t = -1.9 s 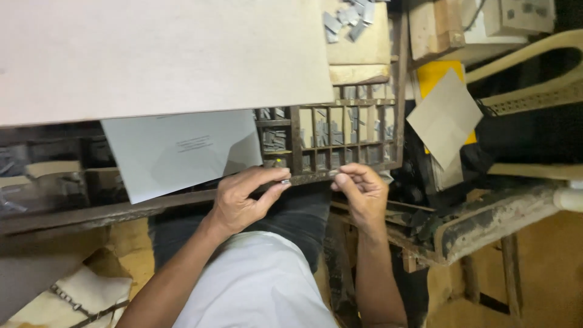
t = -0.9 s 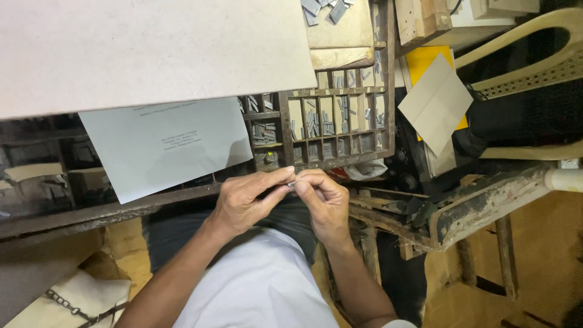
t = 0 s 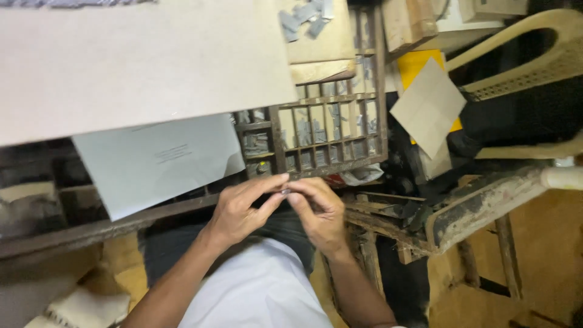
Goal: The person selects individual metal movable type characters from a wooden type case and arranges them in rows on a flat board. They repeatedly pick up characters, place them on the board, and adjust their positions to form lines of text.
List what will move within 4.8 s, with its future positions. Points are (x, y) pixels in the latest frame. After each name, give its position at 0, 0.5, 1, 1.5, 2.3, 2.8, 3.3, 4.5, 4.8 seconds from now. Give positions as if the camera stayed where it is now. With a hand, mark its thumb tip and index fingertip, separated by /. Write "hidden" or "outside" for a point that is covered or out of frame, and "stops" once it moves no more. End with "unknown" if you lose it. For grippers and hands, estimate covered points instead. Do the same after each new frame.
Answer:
small stack of metal type: (285, 190) (273, 183) (268, 175) (264, 174) (280, 178) (278, 179) (248, 168) (238, 172) (256, 171)
thin metal type piece: hidden hidden hidden (304, 127) (286, 175) hidden hidden hidden hidden
thin metal type piece: hidden hidden hidden hidden hidden hidden hidden (290, 98) (283, 148)
left hand: (280, 191)/(287, 176) (275, 186)/(273, 172) (266, 179)/(269, 171) (262, 171)/(269, 167) (277, 178)/(280, 160) (276, 181)/(278, 164) (246, 172)/(247, 167) (237, 169)/(245, 165) (258, 172)/(261, 162)
right hand: (291, 192)/(288, 184) (343, 149)/(336, 149) (348, 134)/(348, 128) (306, 135)/(307, 124) (290, 177)/(293, 168) (296, 178)/(294, 165) (344, 124)/(340, 114) (295, 97)/(293, 86) (288, 148)/(285, 139)

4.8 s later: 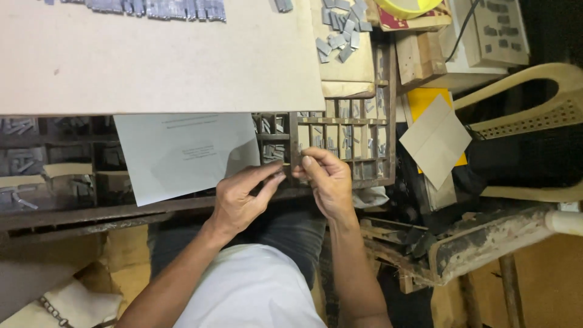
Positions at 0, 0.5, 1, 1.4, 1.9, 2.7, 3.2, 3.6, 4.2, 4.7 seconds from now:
small stack of metal type: (279, 174) (274, 184) (278, 185) (278, 182) (265, 173) (254, 181) (290, 197) stops
thin metal type piece: (302, 159) (293, 177) (283, 184) hidden hidden hidden hidden hidden hidden hidden
thin metal type piece: hidden hidden hidden hidden hidden (365, 143) (315, 190) (304, 196) hidden hidden
left hand: (280, 176)/(285, 166) (276, 182)/(277, 168) (277, 186)/(278, 169) (272, 185)/(278, 177) (263, 177)/(263, 170) (257, 181)/(257, 164) (287, 196)/(295, 193) (291, 198)/(298, 186) stops
right hand: (307, 160)/(305, 152) (302, 176)/(300, 173) (291, 182)/(282, 184) (300, 185)/(292, 182) (401, 127)/(397, 116) (364, 141)/(368, 136) (323, 191)/(324, 183) (311, 197)/(311, 195) (308, 203)/(298, 200) (306, 204)/(298, 200)

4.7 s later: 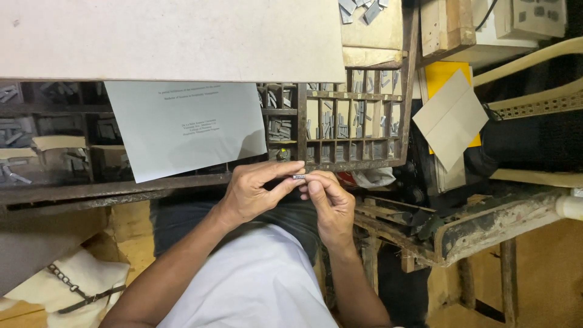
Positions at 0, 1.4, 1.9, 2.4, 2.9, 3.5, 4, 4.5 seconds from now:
small stack of metal type: (299, 177) hidden outside outside outside outside outside outside
left hand: (298, 178)/(303, 162) (308, 204)/(308, 177) (197, 163)/(176, 139) (187, 161)/(185, 149) outside outside outside outside
right hand: (312, 182)/(303, 177) (292, 187)/(288, 186) outside outside outside outside outside outside

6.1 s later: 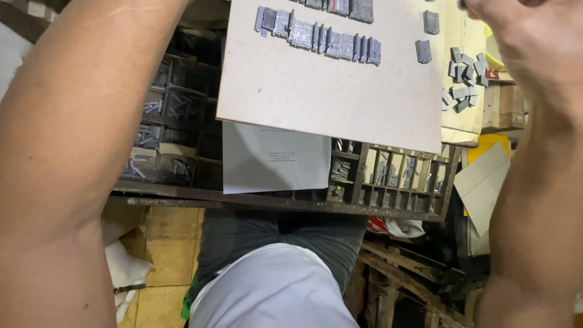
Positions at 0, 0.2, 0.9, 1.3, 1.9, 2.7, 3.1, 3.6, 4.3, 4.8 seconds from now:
flat gray metal spacer: (463, 5) outside outside outside hidden hidden hidden hidden hidden hidden
right hand: outside/(477, 7) outside outside outside outside outside outside outside outside outside

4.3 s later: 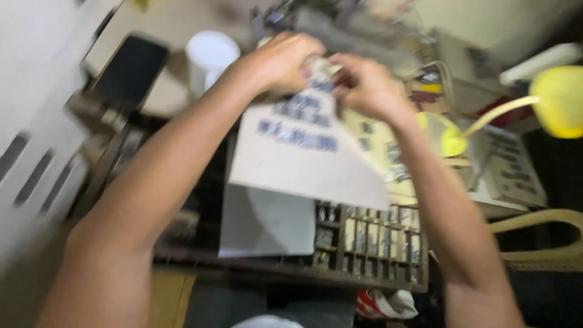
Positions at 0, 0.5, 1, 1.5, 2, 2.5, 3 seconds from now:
white printed paper sheet: (269, 217) (269, 217) (269, 217) (276, 222) (353, 235) (364, 240) (372, 234)
left hand: (301, 71)/(314, 63) (252, 77)/(256, 83) (242, 234)/(227, 210) (248, 235)/(246, 215) (291, 283)/(296, 255) (246, 259)/(249, 248) (222, 274)/(235, 263)
right hand: (340, 92)/(325, 64) (357, 92)/(353, 61) (306, 236)/(316, 222) (329, 234)/(335, 218) (384, 256)/(384, 251) (390, 259)/(391, 252) (393, 259)/(397, 249)

